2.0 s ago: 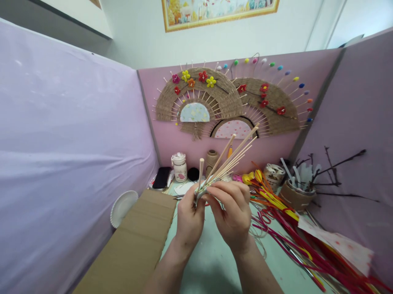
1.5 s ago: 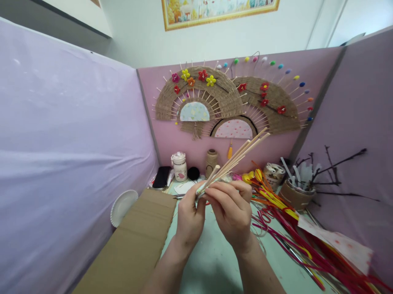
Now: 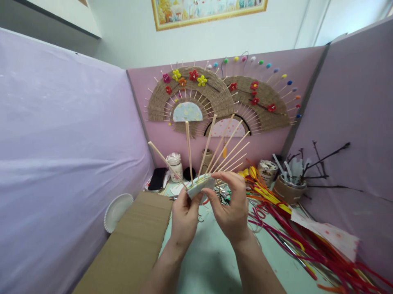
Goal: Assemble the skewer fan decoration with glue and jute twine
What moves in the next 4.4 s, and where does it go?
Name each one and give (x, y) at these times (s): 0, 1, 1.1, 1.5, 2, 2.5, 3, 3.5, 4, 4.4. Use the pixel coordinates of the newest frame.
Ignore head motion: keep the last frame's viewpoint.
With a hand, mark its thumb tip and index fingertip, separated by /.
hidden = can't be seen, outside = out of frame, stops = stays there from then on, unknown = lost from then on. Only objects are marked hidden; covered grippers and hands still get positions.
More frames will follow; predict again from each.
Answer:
skewer fan with floral semicircle base: (200, 185) (190, 183) (187, 183) (185, 184) (198, 188) (197, 185) (191, 182) (192, 181) (186, 180) (178, 183)
length of jute twine: (255, 226) (263, 222) (230, 232) (253, 230) (235, 235) (239, 236) (244, 238) (250, 240) (251, 245) (259, 248)
left hand: (201, 191)/(201, 185) (187, 182)/(182, 175) (184, 180)/(180, 174) (188, 181)/(184, 176) (200, 189)/(194, 181) (198, 188)/(192, 179) (195, 185)/(188, 177) (192, 187)/(188, 184) (186, 189)/(181, 180) (174, 187)/(173, 177)
right hand: (207, 187)/(218, 174) (222, 181)/(224, 172) (214, 180)/(215, 177) (205, 183)/(203, 186) (216, 178)/(214, 179) (223, 178)/(221, 174) (208, 188)/(207, 191) (189, 225)/(185, 208) (245, 213)/(252, 206) (258, 197)/(250, 201)

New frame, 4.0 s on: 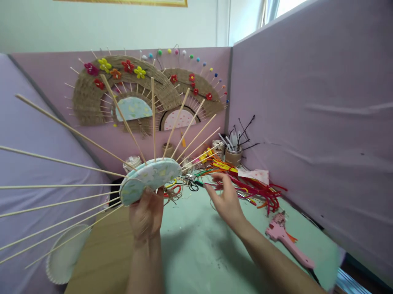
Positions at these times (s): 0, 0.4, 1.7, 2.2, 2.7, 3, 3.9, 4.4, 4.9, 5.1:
skewer fan with floral semicircle base: (150, 178) (142, 183) hidden (153, 176) (169, 181) stops
pink hot glue gun: (285, 237) (285, 237) (285, 234) (268, 210) (221, 197) (212, 197) stops
length of jute twine: (214, 204) (219, 203) hidden (203, 247) (197, 248) (196, 246) (197, 240) stops
left hand: (152, 186)/(144, 180) (138, 189)/(134, 180) unknown
right hand: (208, 186)/(212, 178) (214, 170)/(211, 176) (287, 253)/(290, 239) (266, 223)/(259, 226) (216, 205)/(210, 205) (209, 205)/(210, 208) (210, 206)/(214, 218) (210, 205)/(219, 221) stops

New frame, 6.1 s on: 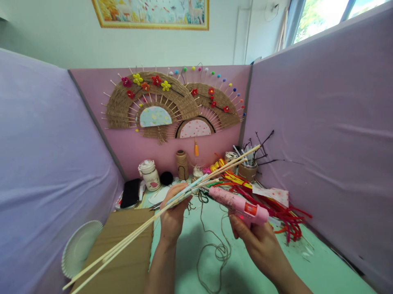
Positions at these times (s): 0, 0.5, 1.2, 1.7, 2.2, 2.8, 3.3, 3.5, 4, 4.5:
skewer fan with floral semicircle base: (186, 189) (188, 188) (188, 190) (188, 191) (189, 190) (177, 182) (184, 184) (186, 184) (176, 186) (184, 187)
pink hot glue gun: (241, 207) (243, 204) (243, 201) (244, 200) (244, 199) (302, 286) (298, 260) stops
length of jute twine: (214, 254) (215, 253) (216, 252) (217, 252) (218, 253) (221, 257) (220, 254) (215, 257) (203, 225) (213, 217)
left hand: (190, 194)/(189, 188) (190, 194)/(187, 187) (190, 194)/(187, 187) (191, 193)/(188, 186) (191, 193)/(187, 187) (184, 184)/(171, 178) (186, 186)/(178, 181) (187, 188)/(182, 187) (179, 188)/(173, 185) (186, 190)/(181, 189)
right hand: (231, 214)/(240, 236) (233, 213)/(240, 233) (234, 208)/(241, 230) (235, 205)/(243, 229) (236, 203)/(244, 225) outside (287, 256)/(292, 253) (227, 218)/(227, 207) (198, 171)/(199, 177) (205, 165)/(205, 170)

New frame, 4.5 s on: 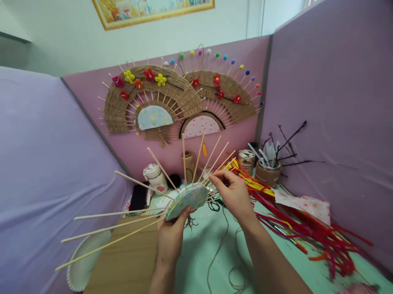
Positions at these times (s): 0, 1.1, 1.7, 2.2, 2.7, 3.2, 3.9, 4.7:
skewer fan with floral semicircle base: (187, 200) (186, 198) (184, 196) (180, 195) (180, 200) stops
length of jute twine: (220, 247) (223, 248) (221, 250) (219, 251) (212, 257) stops
left hand: (188, 205)/(183, 201) (185, 202)/(180, 195) (182, 201)/(174, 191) (178, 199)/(170, 190) (184, 203)/(177, 195) (188, 205)/(184, 198) stops
right hand: (210, 175)/(210, 180) (209, 178)/(210, 186) (207, 179)/(209, 188) (205, 185)/(206, 193) (198, 196)/(189, 187) (197, 198)/(187, 192) (200, 197)/(193, 186) (196, 197)/(190, 188)

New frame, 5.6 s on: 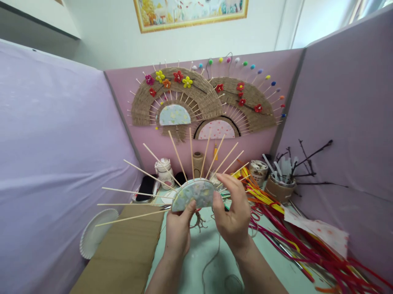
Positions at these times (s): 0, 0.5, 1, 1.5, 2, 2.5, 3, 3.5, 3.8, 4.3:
skewer fan with floral semicircle base: (193, 194) (195, 193) (197, 195) (197, 196) (187, 191) (184, 190) (182, 189) (172, 187) (171, 187) (176, 187)
length of jute twine: (217, 253) (220, 254) (222, 254) (222, 254) (221, 251) (216, 252) (214, 252) (206, 253) (204, 253) (211, 250)
left hand: (195, 199)/(189, 190) (194, 198)/(184, 186) (197, 199)/(192, 189) (199, 201)/(194, 192) (184, 194)/(177, 185) (181, 194)/(176, 185) (177, 193)/(172, 185) (169, 192)/(163, 187) (168, 191)/(164, 189) (173, 192)/(167, 188)
right hand: (216, 193)/(216, 176) (212, 190)/(211, 177) (209, 193)/(207, 180) (208, 194)/(205, 181) (218, 187)/(219, 176) (207, 193)/(205, 180) (212, 190)/(211, 180) (196, 195)/(201, 193) (209, 187)/(210, 184) (218, 181)/(214, 184)

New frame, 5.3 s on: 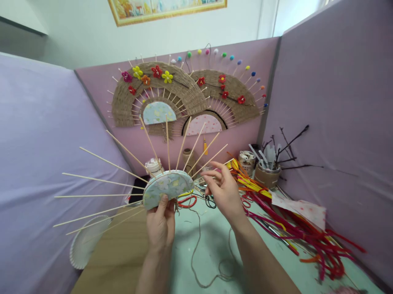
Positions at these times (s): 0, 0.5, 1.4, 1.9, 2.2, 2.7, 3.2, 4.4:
skewer fan with floral semicircle base: (168, 187) (151, 188) (170, 189) (166, 188) (162, 186) (162, 182) (165, 182) (183, 192)
pink hot glue gun: hidden hidden hidden outside outside outside outside (230, 196)
length of jute twine: (196, 248) (201, 284) (194, 262) (187, 268) (187, 283) (203, 293) (202, 291) (196, 269)
left hand: (166, 192)/(156, 188) (150, 192)/(143, 191) (169, 194)/(162, 189) (163, 196)/(158, 188) (160, 191)/(156, 190) (162, 188)/(163, 187) (166, 188)/(164, 185) (179, 197)/(173, 190)

